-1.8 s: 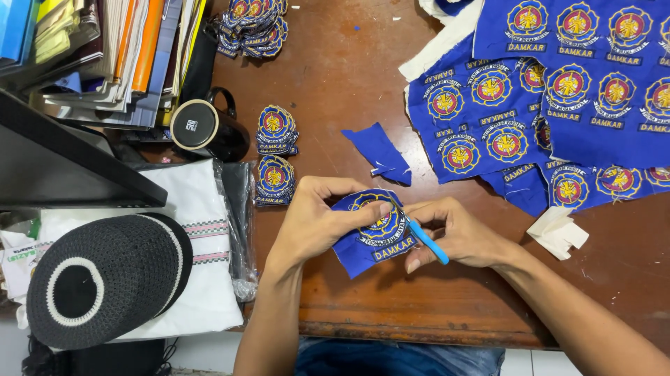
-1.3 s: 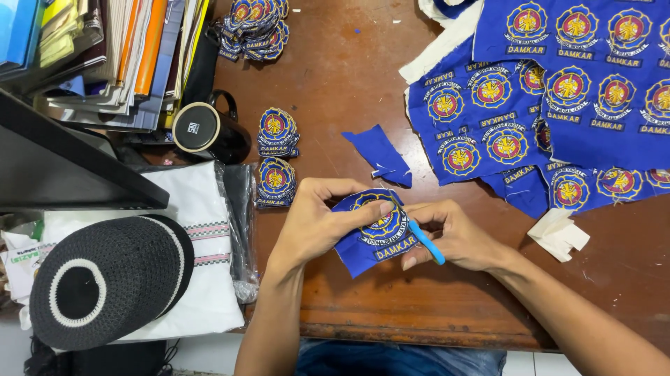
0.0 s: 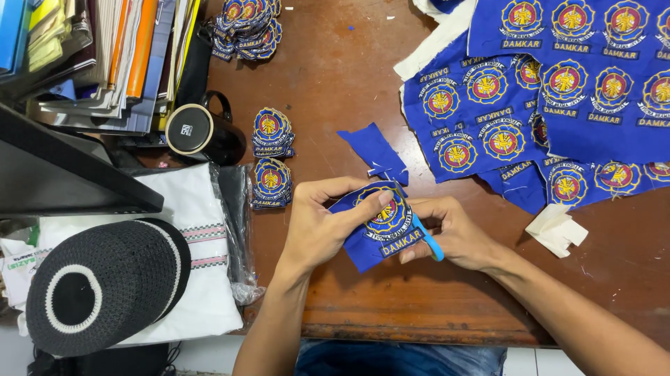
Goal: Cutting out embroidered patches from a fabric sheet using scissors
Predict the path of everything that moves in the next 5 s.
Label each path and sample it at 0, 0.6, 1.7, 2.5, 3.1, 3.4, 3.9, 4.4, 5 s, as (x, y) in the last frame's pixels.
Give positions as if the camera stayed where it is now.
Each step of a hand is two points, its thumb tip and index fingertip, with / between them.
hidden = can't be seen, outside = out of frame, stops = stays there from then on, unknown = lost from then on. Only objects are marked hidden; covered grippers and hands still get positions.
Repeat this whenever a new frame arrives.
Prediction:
blue fabric piece with one embroidered patch: (377, 226) (379, 224) (382, 222) (381, 224) (381, 229) (380, 225) (368, 211) (354, 209) (376, 218)
blue-handled scissors: (417, 222) (417, 219) (420, 223) (418, 221) (418, 223) (416, 220) (415, 203) (426, 198) (441, 186)
left hand: (393, 196)/(390, 191) (395, 194)/(392, 185) (398, 194)/(393, 183) (398, 196)/(394, 186) (398, 199)/(395, 191) (397, 196)/(394, 188) (382, 186)/(379, 173) (373, 187)/(371, 161) (392, 208)/(391, 164)
right hand: (390, 260)/(386, 236) (391, 256)/(384, 229) (391, 250)/(386, 226) (390, 255)/(385, 227) (390, 257)/(388, 234) (384, 244)/(398, 237) (428, 227)/(430, 222) (401, 227)/(428, 216) (404, 200)/(434, 203)

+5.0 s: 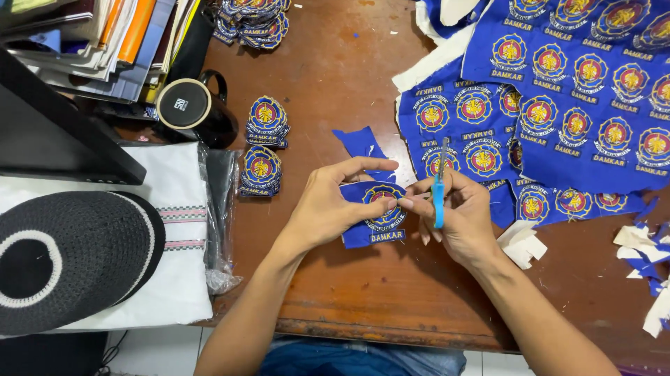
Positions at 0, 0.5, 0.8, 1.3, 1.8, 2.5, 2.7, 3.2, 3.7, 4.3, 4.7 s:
blue fabric piece with one embroidered patch: (375, 214) (361, 195) (342, 183) (341, 182) (339, 183) (355, 200) (358, 201) (365, 203) (359, 195) (354, 193) (350, 193)
blue-handled scissors: (439, 191) (418, 197) (419, 206) (420, 198) (402, 197) (407, 216) (406, 219) (409, 219) (405, 220) (405, 216) (408, 209)
left hand: (394, 205)/(397, 164) (378, 186)/(372, 144) (359, 179)/(355, 142) (356, 179)/(346, 136) (360, 171)/(351, 145) (379, 185)/(372, 169) (382, 187)/(375, 171) (388, 187)/(379, 172) (377, 174)/(368, 157) (372, 172)/(364, 156) (371, 174)/(362, 154)
right hand: (402, 200)/(429, 206) (403, 217)/(428, 216) (401, 232)/(417, 222) (404, 223)/(432, 212) (390, 218)/(396, 205) (393, 254)/(398, 230) (391, 257)/(396, 232) (389, 248)/(396, 232) (389, 246)/(398, 233) (386, 246)/(401, 231) (396, 245)/(408, 232)

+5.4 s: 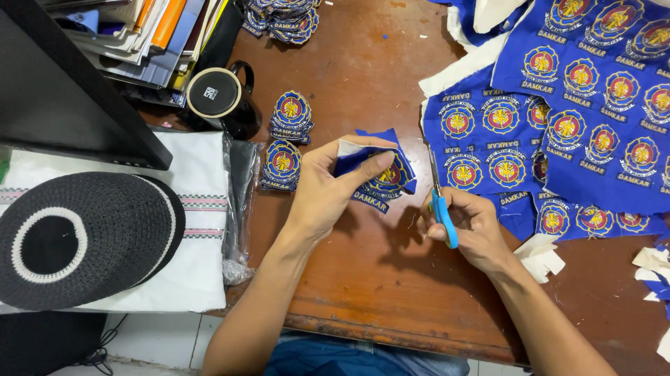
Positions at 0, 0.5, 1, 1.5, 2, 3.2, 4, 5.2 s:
blue fabric piece with one embroidered patch: (376, 173) (366, 155) (367, 157) (378, 166) (380, 172) stops
blue-handled scissors: (439, 203) (431, 208) (422, 218) stops
left hand: (395, 158)/(388, 141) (391, 166)/(369, 135) (393, 159)/(373, 145) (407, 177)/(387, 159) (407, 184)/(390, 166) (406, 185)/(389, 168) (406, 181)/(390, 167) (413, 183)/(395, 166)
right hand: (422, 231)/(434, 227) (414, 239)/(418, 228) (411, 251)/(420, 233) (416, 250)/(424, 236) (414, 255)/(419, 237) (412, 253)/(419, 237) (412, 249)/(418, 240) (413, 249)/(414, 235)

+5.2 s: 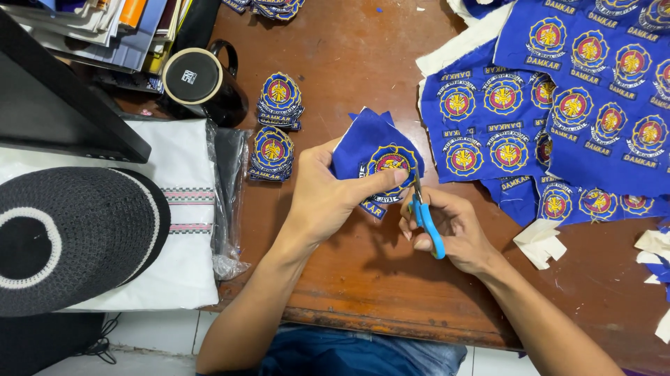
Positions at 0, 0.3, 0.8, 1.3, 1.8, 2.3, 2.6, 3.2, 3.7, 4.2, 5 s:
right hand: (411, 242)/(412, 226) (411, 240)/(413, 225) (416, 242)/(417, 227) (416, 249)/(416, 228) (415, 244)/(412, 228) (416, 239)/(413, 227) (416, 238)/(412, 226) (418, 236)/(415, 227) (416, 231)/(411, 217) stops

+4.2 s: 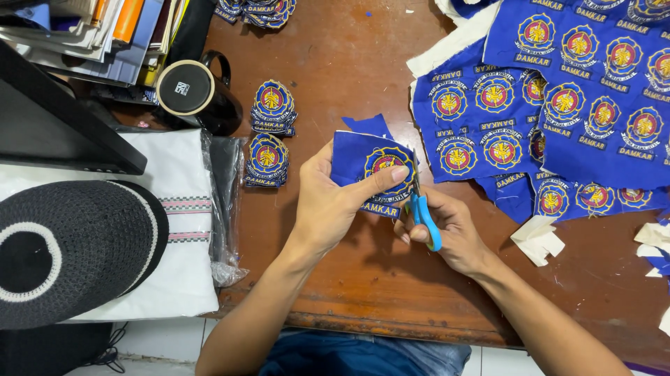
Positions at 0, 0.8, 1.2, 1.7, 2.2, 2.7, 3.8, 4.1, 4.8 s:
blue fabric piece with one embroidered patch: (375, 171) (375, 173) (377, 176) (374, 176) (370, 176) (367, 177) (360, 182) stops
left hand: (403, 166)/(380, 151) (403, 168)/(381, 151) (405, 172)/(382, 152) (407, 177)/(383, 153) (402, 170)/(382, 142) (400, 174)/(383, 140) (389, 185)/(378, 140) stops
right hand: (408, 230)/(409, 224) (411, 232)/(412, 225) (412, 235)/(412, 227) (408, 233)/(416, 227) (399, 233)/(413, 223) (399, 235)/(411, 227) (404, 249)/(412, 233) stops

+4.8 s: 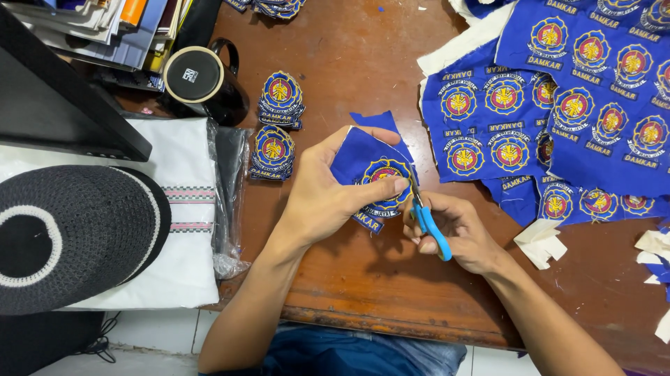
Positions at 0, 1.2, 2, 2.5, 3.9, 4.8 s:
left hand: (402, 180)/(392, 135) (397, 198)/(390, 142) (392, 202)/(388, 142) (393, 203)/(388, 141) (405, 179)/(396, 141) (412, 168)/(396, 139)
right hand: (416, 247)/(418, 232) (410, 257)/(421, 236) (416, 260)/(427, 243) (419, 265)/(423, 242) (418, 247)/(410, 233) (416, 234)/(413, 221)

